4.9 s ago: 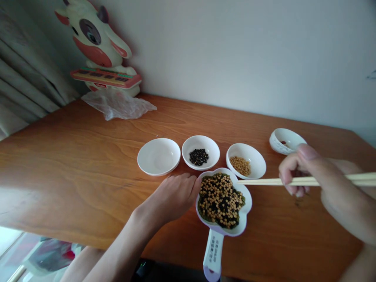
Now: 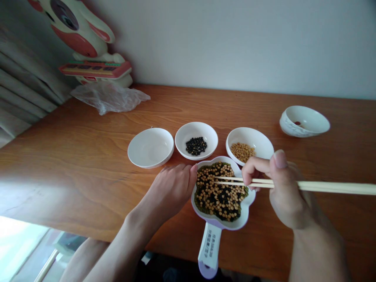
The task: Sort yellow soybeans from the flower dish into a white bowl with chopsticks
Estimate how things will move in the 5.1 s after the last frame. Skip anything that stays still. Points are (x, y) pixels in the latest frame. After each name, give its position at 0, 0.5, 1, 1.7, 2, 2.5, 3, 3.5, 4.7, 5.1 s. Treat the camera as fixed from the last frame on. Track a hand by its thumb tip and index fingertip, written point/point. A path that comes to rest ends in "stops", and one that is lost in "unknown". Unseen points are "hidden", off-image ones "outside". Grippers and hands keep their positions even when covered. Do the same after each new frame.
pair of wooden chopsticks: (288, 185) (277, 185) (280, 190) (281, 184) (299, 179) (318, 168) (300, 183) (283, 183) stops
yellow soybean: hidden hidden hidden hidden (231, 160) (249, 144) hidden hidden hidden hidden
right hand: (277, 157)/(252, 191) (277, 158)/(250, 189) (285, 165)/(254, 195) (285, 151)/(256, 189) outside/(301, 184) outside/(314, 165) (328, 145)/(270, 189) (290, 155)/(251, 190) (288, 155)/(251, 189) (292, 156)/(253, 190)

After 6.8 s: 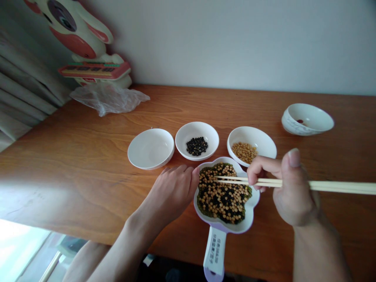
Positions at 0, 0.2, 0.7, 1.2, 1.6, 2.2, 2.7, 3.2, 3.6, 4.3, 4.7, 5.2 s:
pair of wooden chopsticks: (283, 183) (285, 184) (282, 184) (282, 184) (281, 183) (282, 184) (280, 183) (299, 186) (323, 180) (333, 177) (309, 189) (294, 193)
yellow soybean: hidden hidden hidden hidden hidden hidden hidden (221, 172) (244, 149) hidden hidden hidden
left hand: (196, 180)/(197, 175) (195, 179)/(196, 176) (196, 180)/(195, 178) (195, 180)/(194, 179) (195, 178)/(194, 182) (194, 177)/(193, 180) (195, 177)/(193, 181) (197, 178)/(194, 179) (195, 179)/(195, 177) (194, 180)/(197, 176) (194, 180)/(194, 179) (196, 181)/(195, 180)
right hand: (289, 157)/(255, 191) (293, 157)/(258, 193) (287, 157)/(255, 191) (288, 158)/(255, 191) (282, 156)/(253, 190) (286, 156)/(253, 190) (279, 156)/(252, 190) (355, 155)/(276, 189) outside/(288, 170) outside/(289, 166) outside/(282, 193) (278, 161)/(244, 189)

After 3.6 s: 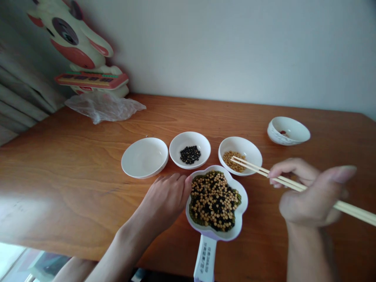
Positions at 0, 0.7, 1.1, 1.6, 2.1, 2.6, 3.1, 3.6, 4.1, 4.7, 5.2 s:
pair of wooden chopsticks: (297, 186) (304, 184) (283, 195) (272, 199) (271, 203) (269, 204) (269, 209) (295, 195) (302, 197) (330, 189) (298, 195)
yellow soybean: hidden hidden hidden hidden hidden hidden hidden (238, 164) (234, 156) hidden hidden
left hand: (188, 188)/(188, 185) (187, 188)/(190, 184) (187, 188)/(187, 187) (188, 189)/(188, 188) (187, 188)/(188, 186) (189, 186)/(189, 191) (189, 181)/(188, 193) (187, 184)/(188, 191) (186, 186)/(187, 188) (189, 184)/(186, 193) (184, 189)/(191, 185)
right hand: (341, 169)/(270, 178) (335, 161)/(271, 174) (337, 172)/(264, 200) (259, 170)/(232, 196) (253, 176)/(235, 199) (249, 178)/(235, 200) (257, 183)/(238, 206) outside/(293, 205) (312, 176)/(262, 184) outside/(293, 171) (332, 175)/(270, 201)

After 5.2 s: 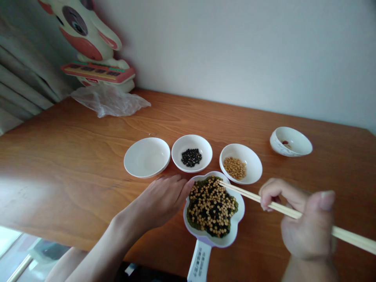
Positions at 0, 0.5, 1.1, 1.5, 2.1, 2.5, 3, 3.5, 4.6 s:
pair of wooden chopsticks: (294, 214) (278, 208) (259, 210) (251, 204) (251, 205) (251, 205) (253, 206) (252, 207) (284, 203)
right hand: (330, 200)/(266, 214) (307, 195)/(255, 209) (281, 190)/(241, 211) (271, 184)/(234, 208) (263, 179)/(234, 207) (265, 181)/(234, 208) (266, 182)/(234, 208) (260, 183)/(233, 208) (371, 215)/(282, 206)

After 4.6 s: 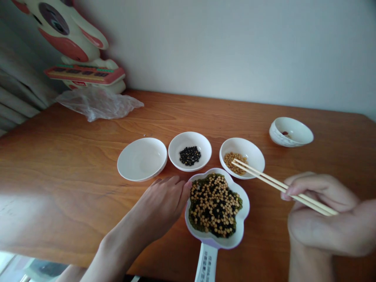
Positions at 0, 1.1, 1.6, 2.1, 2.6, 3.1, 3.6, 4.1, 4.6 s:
pair of wooden chopsticks: (294, 195) (273, 213) (263, 211) (260, 210) (263, 212) (261, 211) (302, 205) (301, 198) (299, 195)
yellow soybean: hidden hidden hidden hidden hidden hidden (225, 172) (230, 156) hidden
left hand: (181, 193)/(185, 191) (180, 194)/(188, 185) (182, 195)/(186, 188) (182, 194)/(188, 188) (183, 194)/(186, 189) (182, 194)/(187, 187) (180, 193)/(187, 188) (180, 195)/(194, 189) (181, 194)/(187, 190)
right hand: outside/(291, 198) (291, 186)/(246, 217) (273, 187)/(237, 214) (273, 187)/(238, 216) (276, 186)/(239, 215) (266, 184)/(239, 216) outside/(297, 211) (324, 173)/(261, 179) outside/(303, 201)

